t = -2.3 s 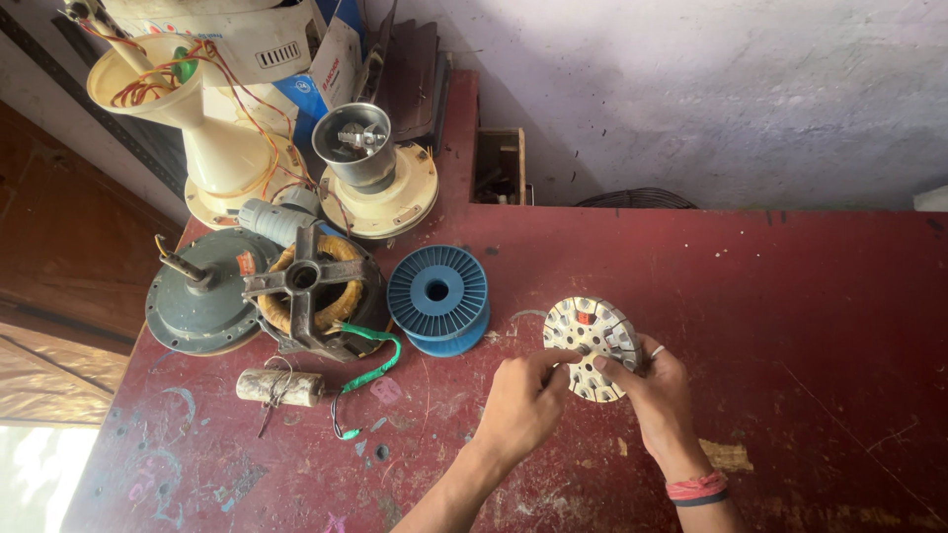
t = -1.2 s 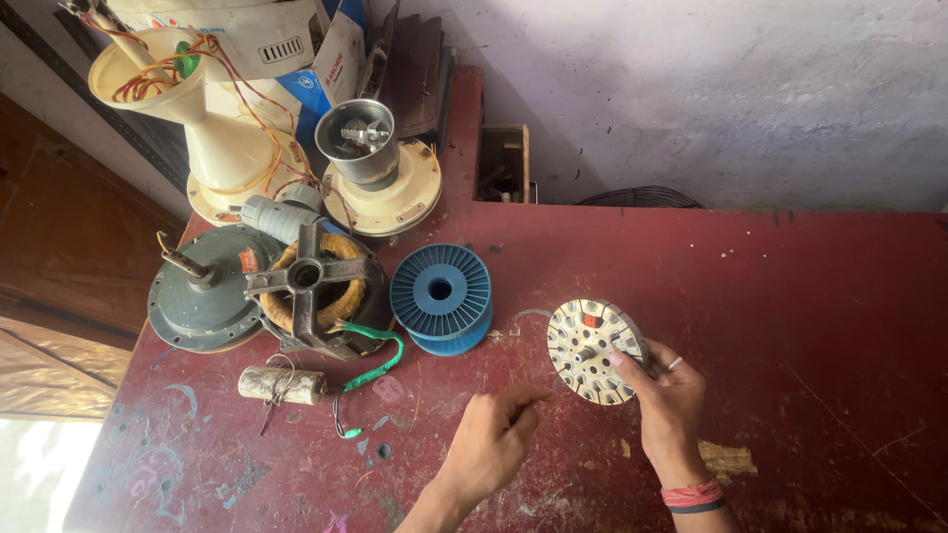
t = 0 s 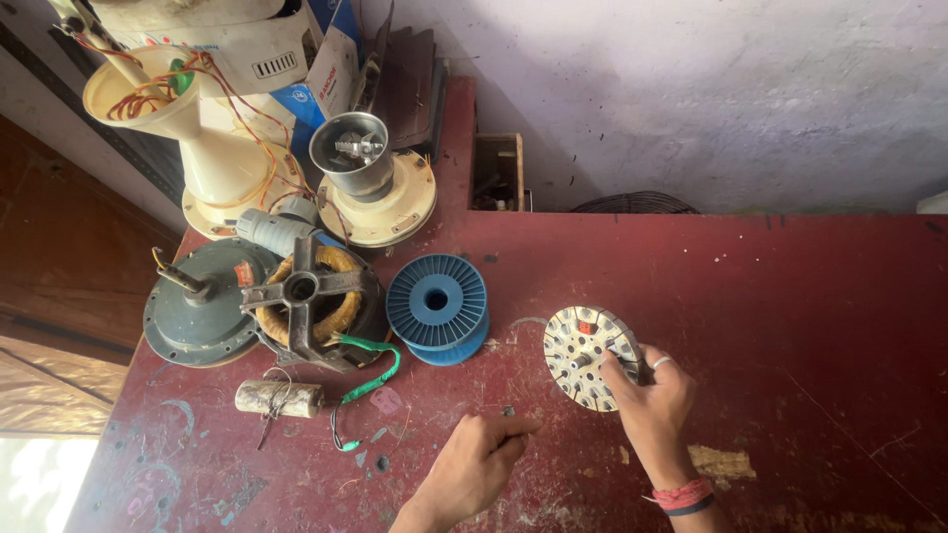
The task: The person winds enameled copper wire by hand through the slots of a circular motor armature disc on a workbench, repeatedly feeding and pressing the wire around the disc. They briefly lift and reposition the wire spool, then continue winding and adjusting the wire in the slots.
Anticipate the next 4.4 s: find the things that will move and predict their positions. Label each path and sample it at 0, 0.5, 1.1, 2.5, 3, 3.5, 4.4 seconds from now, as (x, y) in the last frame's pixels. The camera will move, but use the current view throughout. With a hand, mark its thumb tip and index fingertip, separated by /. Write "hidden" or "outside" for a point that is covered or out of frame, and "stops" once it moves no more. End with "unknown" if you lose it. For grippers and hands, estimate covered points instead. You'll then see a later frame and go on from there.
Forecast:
slotted motor armature disc: (591, 357) (589, 358) (594, 338) (602, 373) (602, 332) (597, 311) (602, 316)
thin copper wire strand: (407, 422) hidden hidden hidden hidden hidden (454, 378)
left hand: (519, 440)/(535, 426) (452, 485)/(477, 462) (597, 336)/(587, 325) (585, 370)/(590, 361) (591, 337)/(597, 337) (585, 319)/(574, 324) (609, 299)/(605, 297)
right hand: (610, 358)/(615, 356) (598, 362)/(601, 357) (595, 340)/(597, 347) (609, 385)/(648, 354) (612, 337)/(652, 309) (600, 296)/(623, 270) (652, 278)/(639, 272)

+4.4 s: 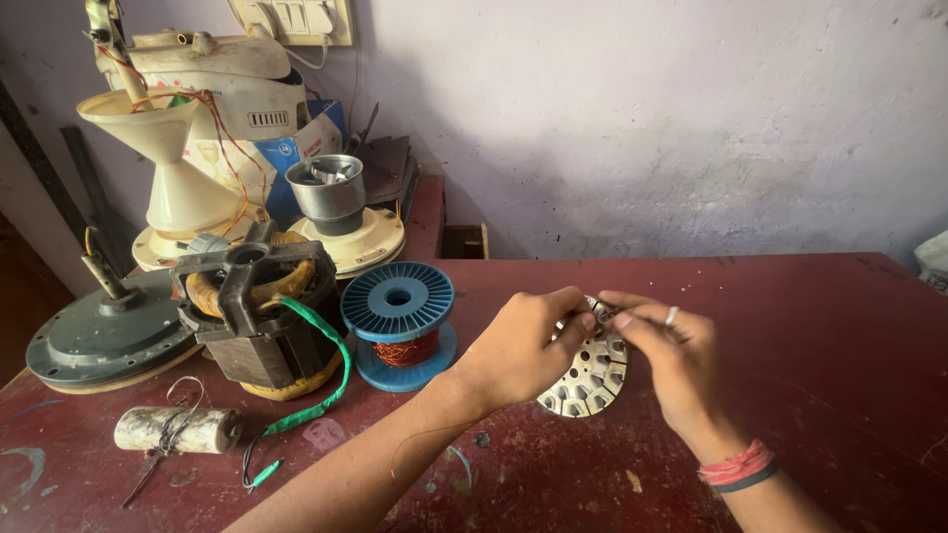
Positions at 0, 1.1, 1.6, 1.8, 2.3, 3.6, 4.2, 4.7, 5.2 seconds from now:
thin copper wire strand: (415, 440) (427, 485) (423, 479) (429, 480) hidden hidden hidden hidden hidden
left hand: (586, 323)/(581, 330) (574, 312)/(570, 314) (579, 311)/(579, 310) (571, 315)/(575, 316) (560, 316)/(573, 315) (563, 306)/(573, 301) (566, 315)/(579, 316) stops

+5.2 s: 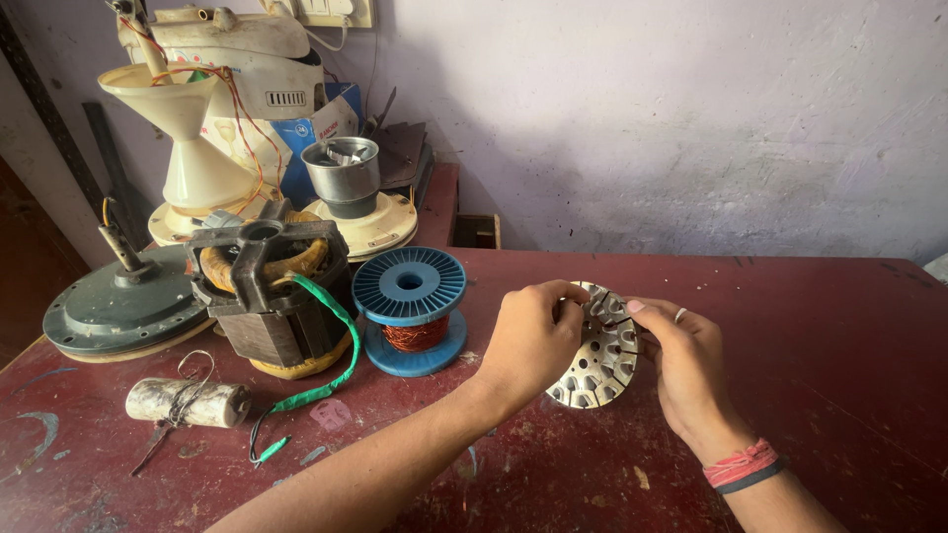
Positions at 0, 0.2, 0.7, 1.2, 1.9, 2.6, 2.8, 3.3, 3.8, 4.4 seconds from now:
left hand: (571, 305)/(585, 306) (574, 308)/(589, 313) (567, 319)/(569, 322) (554, 330)/(557, 333) (535, 358)/(540, 366) (603, 324)/(594, 300) (603, 329)/(593, 328) (573, 326)/(584, 323) (548, 362)/(535, 354) outside
right hand: (640, 310)/(625, 307) (642, 310)/(626, 312) (637, 310)/(617, 318) (614, 323)/(608, 320) (612, 326)/(616, 330) (608, 323)/(618, 330) (602, 325)/(612, 339) (599, 334)/(606, 336) (601, 336)/(605, 337) (600, 333)/(602, 329)

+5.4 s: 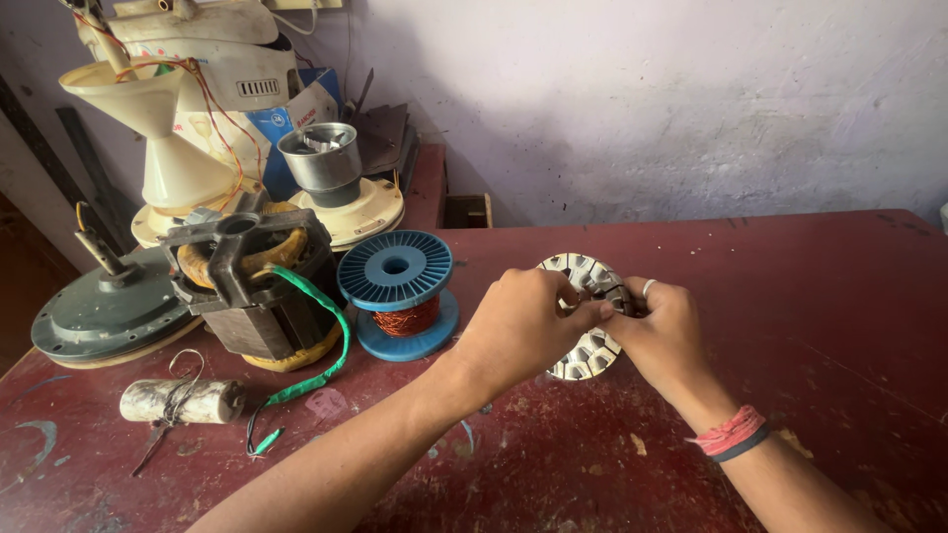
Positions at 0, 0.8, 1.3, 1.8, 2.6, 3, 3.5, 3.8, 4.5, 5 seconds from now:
left hand: (609, 309)/(571, 317) (612, 309)/(586, 310) (566, 375)/(552, 367) outside/(568, 520) (555, 367)/(541, 377) (579, 288)/(583, 281) (585, 296)/(587, 288) (592, 299)/(596, 284) (584, 309)/(604, 289) (572, 294)/(590, 256)
right hand: (598, 305)/(600, 311) (596, 309)/(605, 309) (587, 314)/(601, 307) (580, 315)/(595, 303) (581, 314)/(577, 285) (588, 315)/(584, 298) (617, 284)/(612, 272) (626, 278)/(618, 266) (641, 270)/(631, 274) (635, 281)/(617, 272)

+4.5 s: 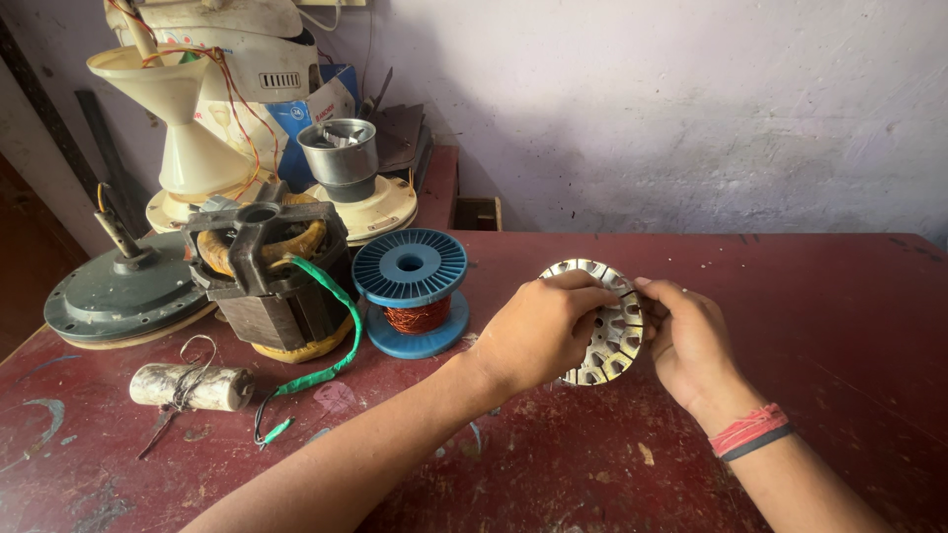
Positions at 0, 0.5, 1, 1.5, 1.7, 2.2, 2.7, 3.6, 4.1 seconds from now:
thin copper wire strand: (554, 388) (551, 385) (548, 388) (561, 412) (562, 416) (451, 421) (569, 396) (512, 419) (463, 450)
left hand: (594, 316)/(614, 298) (582, 301)/(602, 264) (585, 298)/(601, 271) (577, 293)/(588, 283) (575, 306)/(589, 301) (558, 311)/(555, 323) (558, 339)/(549, 345) (542, 375)/(534, 378) (543, 392)/(515, 395)
right hand: (650, 281)/(640, 285) (644, 291)/(626, 282) (647, 282)/(626, 285) (646, 282)/(625, 285) (645, 281)/(625, 286) (639, 281)/(618, 286) (627, 292)/(617, 297) (613, 298)/(609, 305) (609, 298)/(604, 304)

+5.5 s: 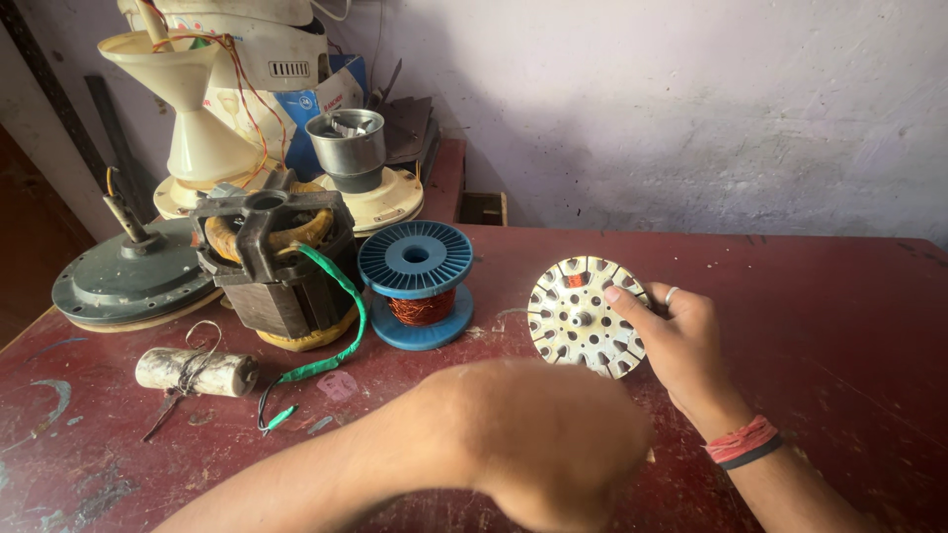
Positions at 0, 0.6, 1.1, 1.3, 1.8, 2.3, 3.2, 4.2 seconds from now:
slotted motor armature disc: (588, 318) (590, 314) (587, 308) (602, 326) stops
thin copper wire strand: hidden hidden hidden (555, 439) (624, 299) (643, 295) (649, 303) (637, 290)
left hand: (603, 504)/(562, 485) (665, 382)/(567, 385) (614, 361)/(608, 368) (640, 298)/(638, 306) (619, 308)/(607, 314) (623, 327)/(609, 325) (622, 328)/(614, 321) (613, 278)/(619, 300)
right hand: (613, 294)/(605, 300) (614, 296)/(634, 260) (606, 320)/(597, 296) (613, 303)/(607, 296) (644, 297)/(624, 291) (668, 289)/(657, 296) (672, 292)/(670, 303) (666, 290)/(651, 281)

